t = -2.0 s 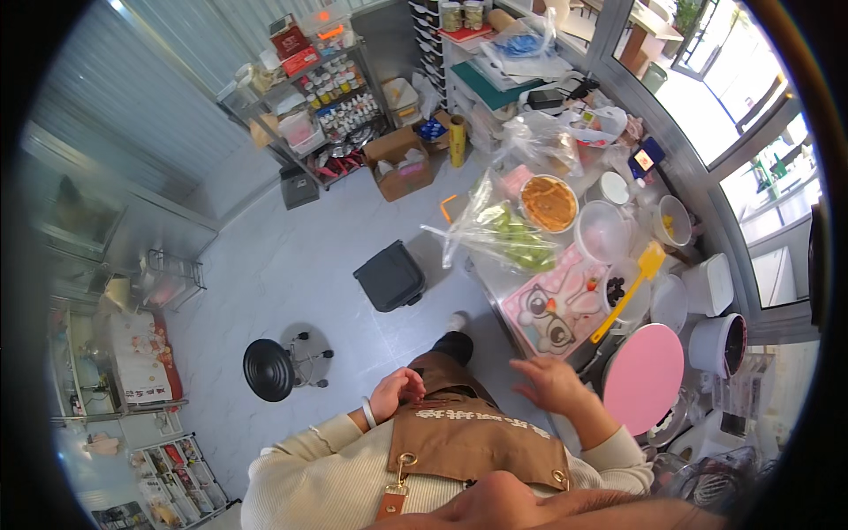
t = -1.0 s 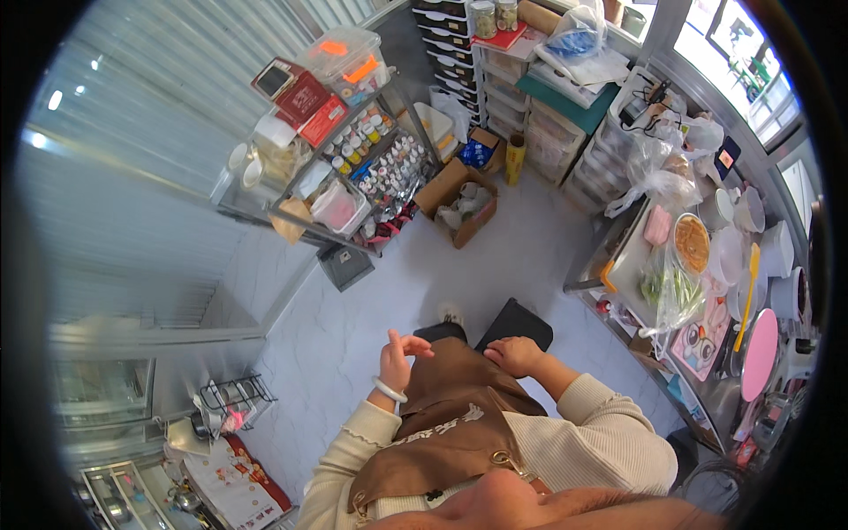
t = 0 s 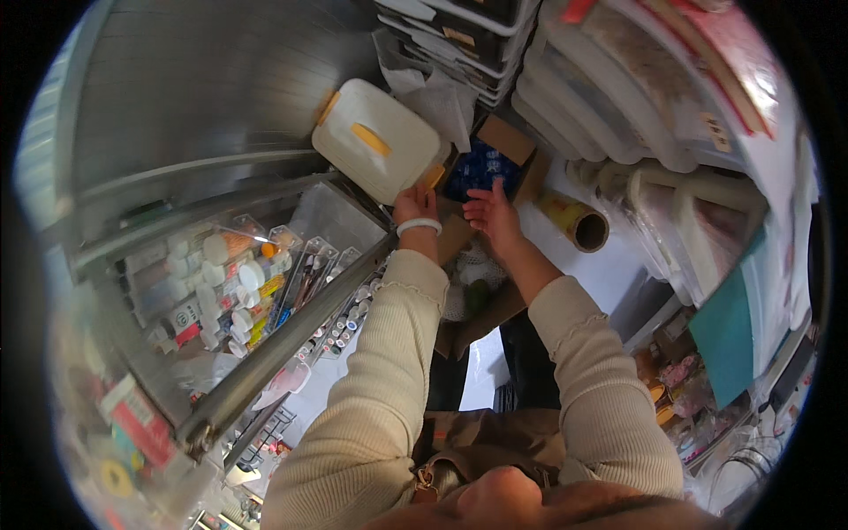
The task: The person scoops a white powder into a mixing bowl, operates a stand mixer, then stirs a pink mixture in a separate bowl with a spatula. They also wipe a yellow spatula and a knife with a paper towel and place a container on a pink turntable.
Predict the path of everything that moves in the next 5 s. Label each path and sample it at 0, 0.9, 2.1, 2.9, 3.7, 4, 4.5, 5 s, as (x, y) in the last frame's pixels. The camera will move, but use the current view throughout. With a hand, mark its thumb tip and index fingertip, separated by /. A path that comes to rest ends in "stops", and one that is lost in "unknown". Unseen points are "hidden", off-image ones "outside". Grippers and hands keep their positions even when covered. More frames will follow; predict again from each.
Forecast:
cream container lid with yellow handle: (375, 140) (348, 130) (348, 134) (395, 142) (395, 142) (395, 142) hidden hidden
metal scoop: hidden (384, 149) (391, 166) (500, 271) outside outside outside outside
left hand: (404, 187)/(411, 183) (336, 195)/(339, 171) (343, 193)/(343, 177) (408, 301)/(408, 272) outside outside outside outside
right hand: (496, 180)/(468, 195) (389, 177)/(395, 170) (415, 196)/(420, 187) (526, 330)/(528, 309) outside outside outside outside

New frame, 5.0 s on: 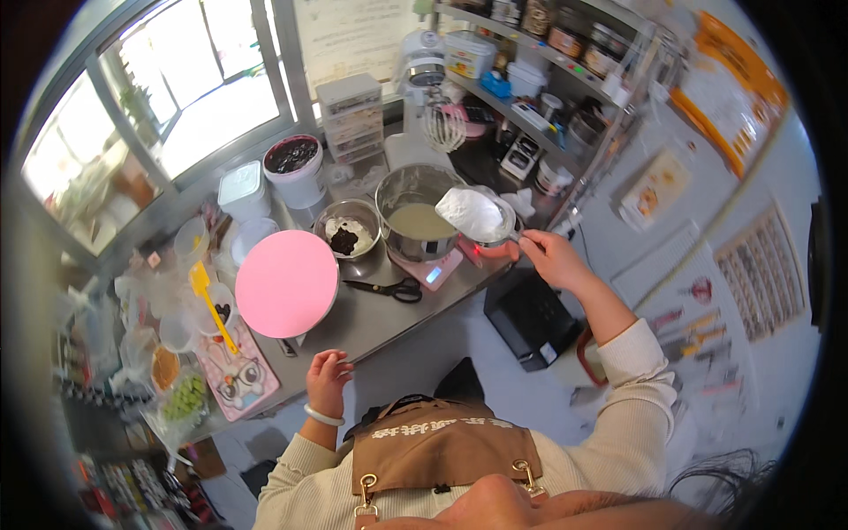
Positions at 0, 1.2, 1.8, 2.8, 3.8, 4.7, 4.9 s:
metal scoop: (478, 216) (454, 189) (458, 190) (460, 188) (446, 188) (434, 184) (445, 175)
left hand: (332, 356)/(335, 353) (368, 342)/(370, 339) (361, 344)/(363, 342) (359, 351)/(361, 348) (371, 354)/(373, 352) (380, 397)/(382, 395) (377, 392)/(379, 391)
right hand: (523, 243)/(519, 238) (493, 176)/(493, 178) (493, 175)/(495, 176) (495, 171)/(498, 173) (479, 172)/(482, 170) (471, 177)/(469, 172) (485, 175)/(483, 168)

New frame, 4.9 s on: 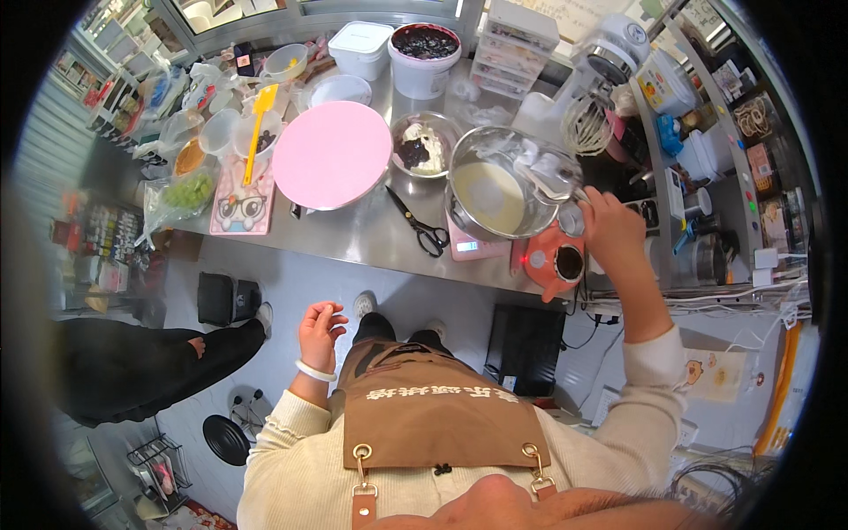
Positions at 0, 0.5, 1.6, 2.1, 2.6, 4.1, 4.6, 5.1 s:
metal scoop: (547, 172) (388, 191) (100, 248) (139, 300) (140, 296) hidden hidden hidden
large steel mixer bowl: (500, 184) (500, 184) (500, 184) (500, 184) (506, 192) (548, 146) (557, 135) (556, 136)
left hand: (327, 306)/(330, 306) (359, 287)/(367, 277) (118, 261)/(124, 254) (149, 303)/(155, 300) (150, 306)/(153, 297) (515, 160)/(521, 117) (514, 155)/(522, 116) (525, 175)/(515, 128)
right hand: (585, 208)/(589, 199) (423, 256)/(415, 239) (297, 267)/(298, 240) (547, 241)/(546, 239) (564, 206)/(554, 210) (560, 198)/(573, 163) (566, 184)/(592, 147) (573, 183)/(577, 147)

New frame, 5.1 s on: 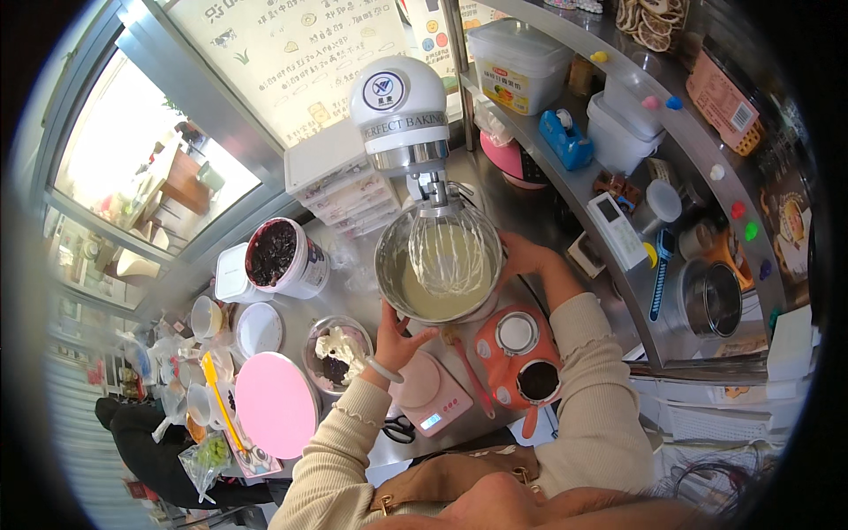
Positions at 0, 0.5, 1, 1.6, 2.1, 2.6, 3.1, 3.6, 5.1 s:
white stand mixer: (401, 115) (401, 115) (415, 142) (414, 174) (415, 174) (419, 183) stops
left hand: (434, 332)/(397, 285) (337, 197)/(326, 150) (427, 146)/(419, 145) (460, 291)/(451, 284) (455, 289)/(444, 291) (450, 292)/(442, 290) (449, 294)/(437, 293) (444, 296)/(431, 298) (461, 376)/(471, 367)
right hand: (495, 291)/(480, 234) (484, 204)/(483, 182) (461, 190)/(458, 180) (456, 170)/(458, 171) (446, 189)/(453, 191) (461, 207)/(461, 208) (454, 208)/(457, 207) (455, 201)/(458, 193) (559, 390)/(561, 381)

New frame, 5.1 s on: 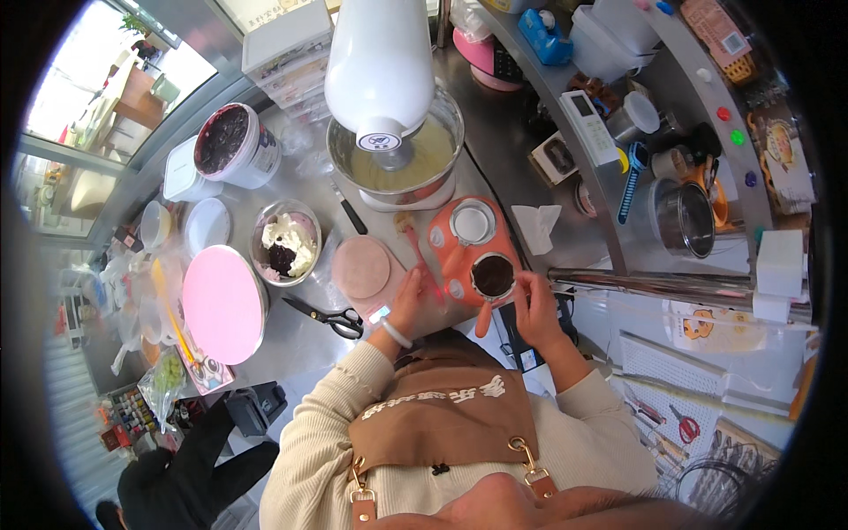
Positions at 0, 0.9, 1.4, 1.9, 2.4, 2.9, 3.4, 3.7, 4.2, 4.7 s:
pink kitchen scale: (370, 278) (370, 278) (370, 278) (370, 278) (370, 278) (370, 278) (375, 278) (376, 277) (397, 300) (510, 136)
orange polka-dot melting pot: (474, 252) (502, 236) stops
black smartphone: hidden hidden hidden hidden (305, 383) (313, 381) (260, 384) (304, 343) (314, 322) (361, 309)
left hand: (413, 265)/(424, 258) (455, 240)/(466, 240) (291, 363)/(294, 355) (294, 400)/(300, 394) (299, 386)/(299, 381) (308, 394)/(304, 386) (258, 389)/(253, 386) (301, 358)/(298, 350) (319, 340)/(320, 331) (371, 336)/(377, 332)
right hand: (517, 288)/(519, 278) (511, 305)/(509, 292) (401, 323)/(399, 314) (318, 377)/(320, 371) (317, 383)/(317, 374) (329, 381)/(332, 371) (406, 294)/(426, 279) (403, 292)/(430, 274) (441, 299)/(437, 304) (544, 140)/(537, 161)

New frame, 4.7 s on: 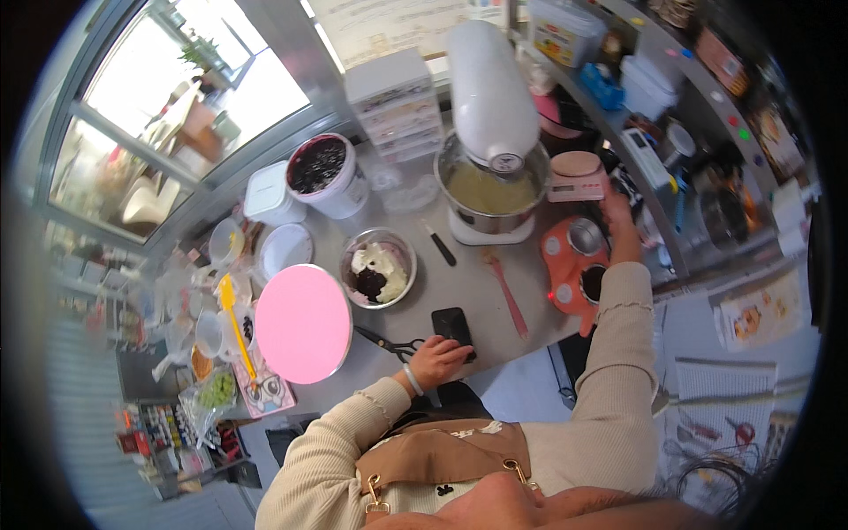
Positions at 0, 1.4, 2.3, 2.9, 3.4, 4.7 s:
black smartphone: (453, 331) (452, 291) stops
small steel bowl of cream and jam: (378, 268) (378, 268) (418, 306) (420, 331) (417, 334) (413, 322)
pink spatula: (505, 291) (502, 276) (515, 299) (431, 322) (438, 337) (450, 303)
left hand: (457, 360)/(465, 355) (386, 328)/(389, 324) (406, 342)/(410, 338) (398, 350)/(399, 354) (399, 342)/(399, 347) (396, 331)/(396, 336)
right hand: (604, 179)/(599, 199) (508, 303)/(516, 295) (540, 336)/(541, 329) (482, 319)/(467, 310) (477, 333)/(464, 327) (467, 311)/(464, 309)

